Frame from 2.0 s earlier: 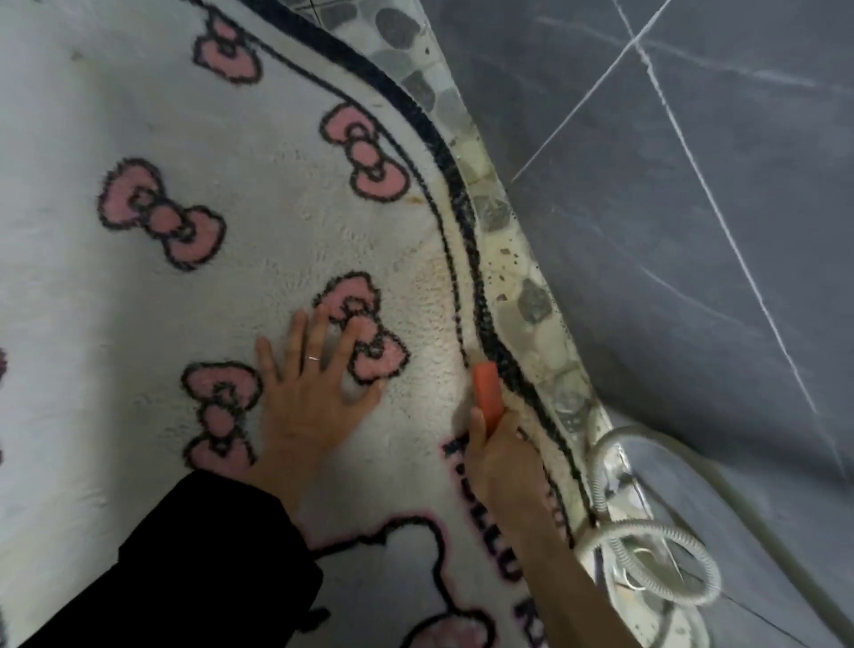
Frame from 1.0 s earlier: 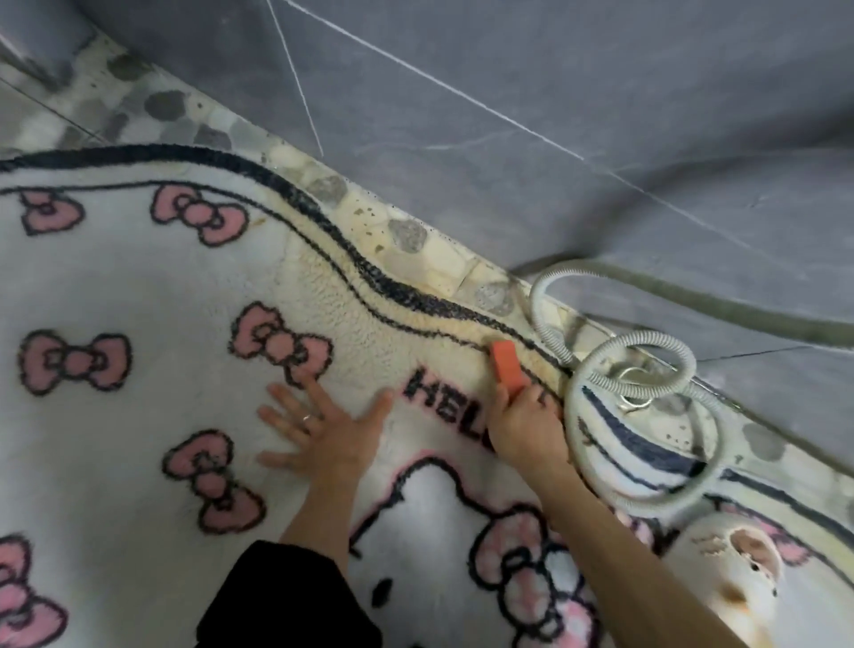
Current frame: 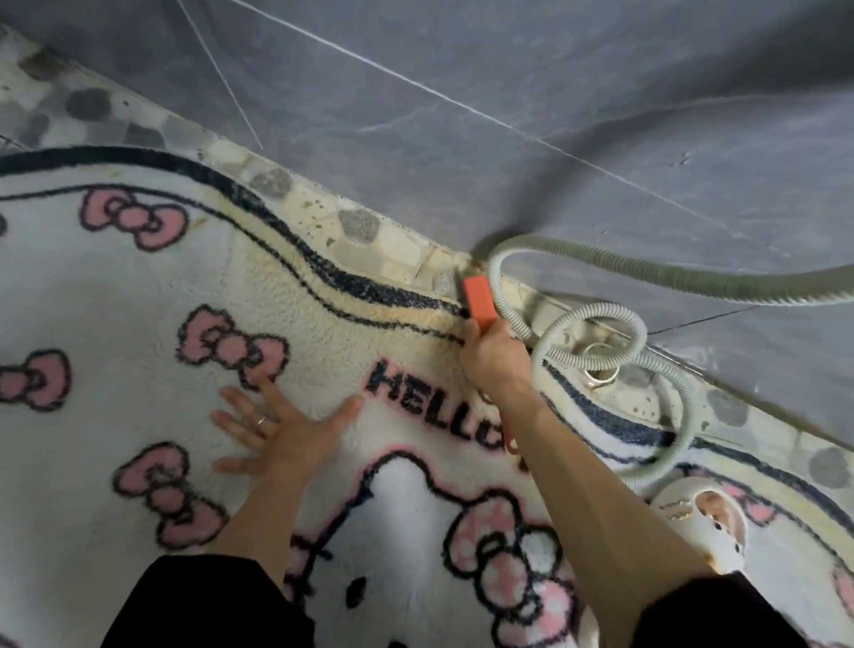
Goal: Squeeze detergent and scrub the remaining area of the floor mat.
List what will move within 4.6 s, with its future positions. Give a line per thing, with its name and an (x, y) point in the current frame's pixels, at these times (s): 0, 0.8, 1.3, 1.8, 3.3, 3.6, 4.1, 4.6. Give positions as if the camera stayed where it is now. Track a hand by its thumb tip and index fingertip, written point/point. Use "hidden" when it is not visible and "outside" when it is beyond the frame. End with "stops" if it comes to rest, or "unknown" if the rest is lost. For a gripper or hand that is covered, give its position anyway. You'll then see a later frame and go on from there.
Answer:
orange scrub brush: (482, 307) (454, 329) (423, 298) (358, 291) (294, 263) (240, 195) (229, 195) (268, 222)
left hand: (370, 395)/(265, 378) (364, 390)/(253, 376) (362, 390)/(252, 375) (345, 434)/(258, 379) (218, 368)/(120, 352) stops
right hand: (473, 322)/(489, 337) (445, 341)/(469, 353) (419, 313)/(447, 322) (355, 307)/(382, 313) (283, 282)/(331, 286) (229, 208)/(278, 212) (213, 209)/(265, 211) (260, 239)/(309, 244)

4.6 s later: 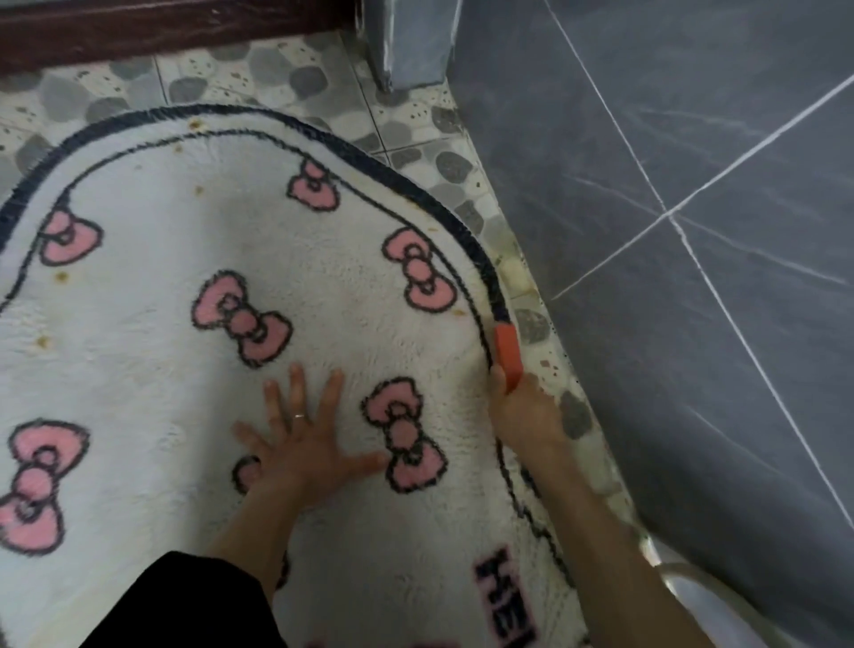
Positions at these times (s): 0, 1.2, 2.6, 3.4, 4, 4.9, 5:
orange scrub brush: (508, 358) (501, 361) (520, 441) outside (532, 640) (541, 482) (521, 449)
left hand: (393, 458)/(335, 372) (396, 462)/(335, 370) (401, 468)/(336, 375) (407, 476)/(380, 419) (495, 622)/(432, 477) (413, 522)/(395, 468) (383, 492)/(361, 457)
right hand: (496, 372)/(520, 394) (490, 374)/(515, 388) (504, 460)/(524, 476) outside outside (514, 482)/(519, 489) (496, 452)/(500, 451)

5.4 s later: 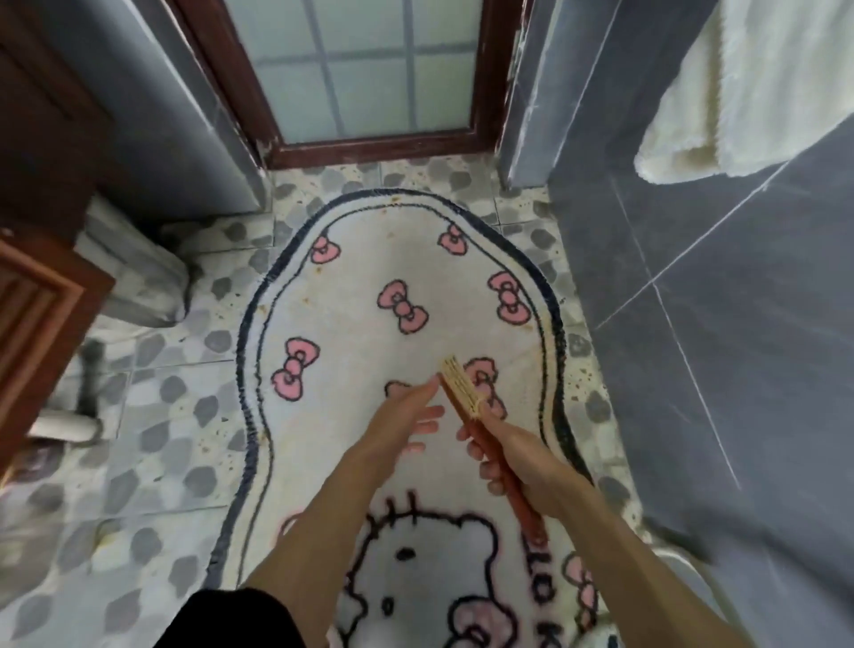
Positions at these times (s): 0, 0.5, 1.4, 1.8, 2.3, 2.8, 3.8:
orange scrub brush: (480, 430) outside outside outside outside outside outside
left hand: (441, 382)/(440, 402) outside outside outside outside outside unknown
right hand: (481, 401)/(462, 438) outside outside outside outside outside unknown

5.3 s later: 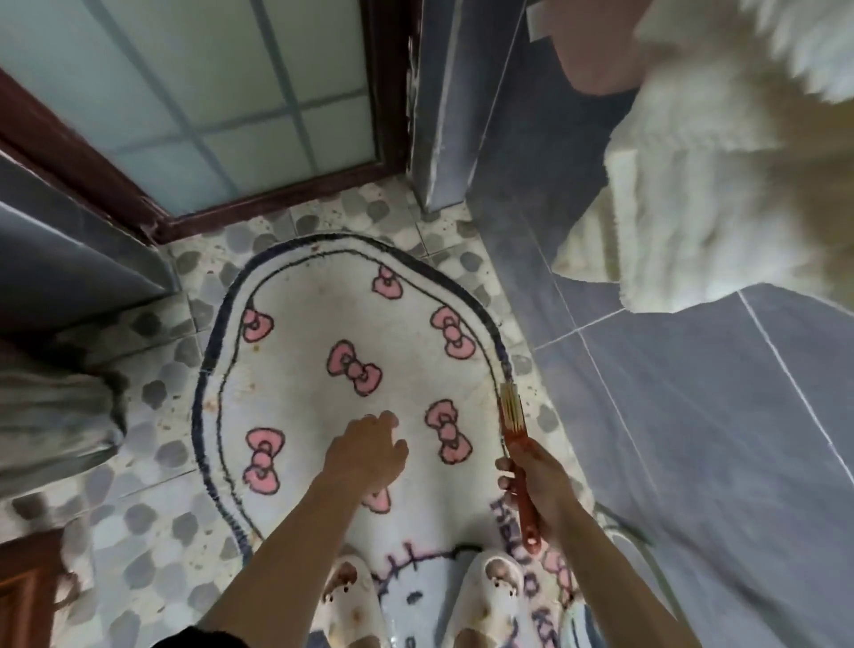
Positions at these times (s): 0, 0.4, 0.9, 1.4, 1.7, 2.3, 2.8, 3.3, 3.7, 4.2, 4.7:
orange scrub brush: (516, 445) (492, 395) (489, 387) (483, 357) (489, 395) (495, 333) (467, 320) (459, 324) (440, 297) (432, 288) (449, 303)
left hand: (399, 439)/(394, 419) (404, 409)/(393, 385) (439, 391)/(414, 348) (447, 400)/(417, 344) (445, 401)/(414, 340) (443, 403)/(411, 340) (443, 400)/(410, 340) (439, 398)/(408, 340) (414, 376)/(404, 343) (411, 347)/(381, 308) (412, 351)/(383, 306)
right hand: (508, 443)/(502, 440) (489, 395)/(487, 390) (502, 419)/(496, 381) (490, 387)/(487, 350) (499, 430)/(495, 389) (499, 373)/(497, 334) (478, 361)/(472, 322) (475, 358)/(463, 320) (454, 328)/(445, 293) (452, 317)/(439, 281) (467, 335)/(455, 302)

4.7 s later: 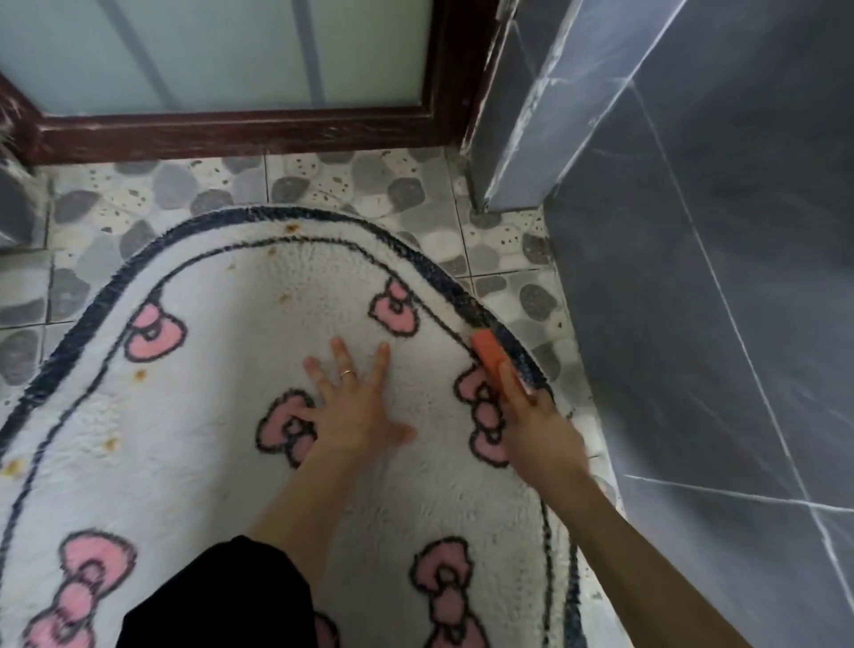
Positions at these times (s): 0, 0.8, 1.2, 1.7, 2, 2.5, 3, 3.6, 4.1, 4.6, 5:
orange scrub brush: (494, 359) (446, 289) (449, 298) (464, 293) (506, 377) (474, 334) (470, 307) (473, 328) (468, 338) (492, 359) (463, 315)
right hand: (515, 422)/(505, 360) (463, 341)/(454, 286) (461, 352)/(454, 299) (477, 347)/(469, 293) (519, 438)/(512, 361) (489, 369)/(484, 310) (486, 354)/(481, 302) (497, 385)/(487, 325) (495, 393)/(478, 333) (510, 410)/(496, 362) (490, 372)/(476, 316)

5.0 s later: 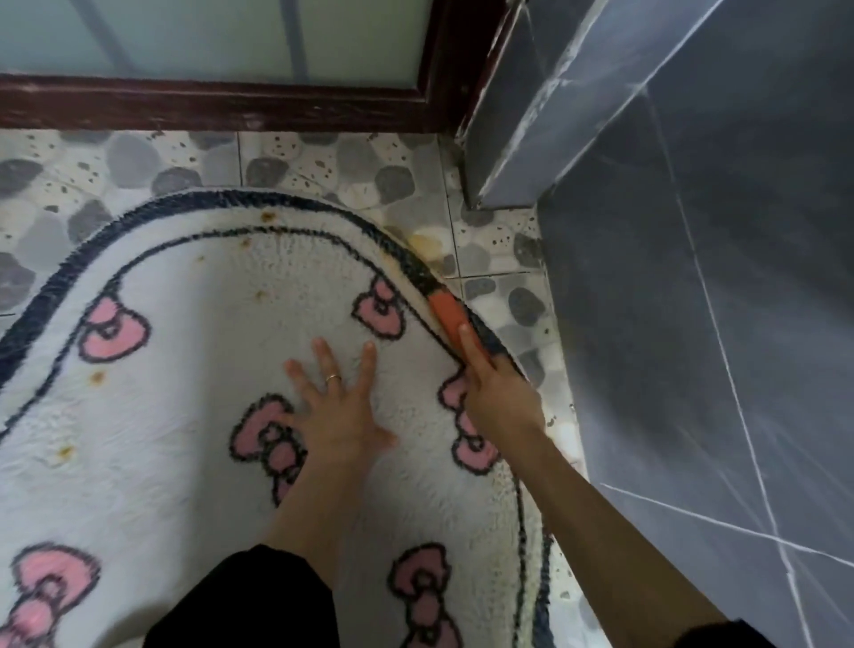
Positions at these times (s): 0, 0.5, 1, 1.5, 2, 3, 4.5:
orange scrub brush: (452, 321) (481, 378) (499, 405) (500, 414) (479, 395) (462, 332) (401, 259)
left hand: (399, 434)/(367, 342) (403, 436)/(368, 341) (403, 437)/(370, 341) (401, 435)/(368, 339) (404, 434)/(364, 345) (407, 454)/(362, 353) (406, 449)/(358, 349)
right hand: (476, 381)/(465, 323) (495, 438)/(493, 378) (508, 476)/(510, 399) (505, 481)/(506, 401) (490, 464)/(487, 393) (468, 367)/(469, 315) (417, 318)/(408, 260)

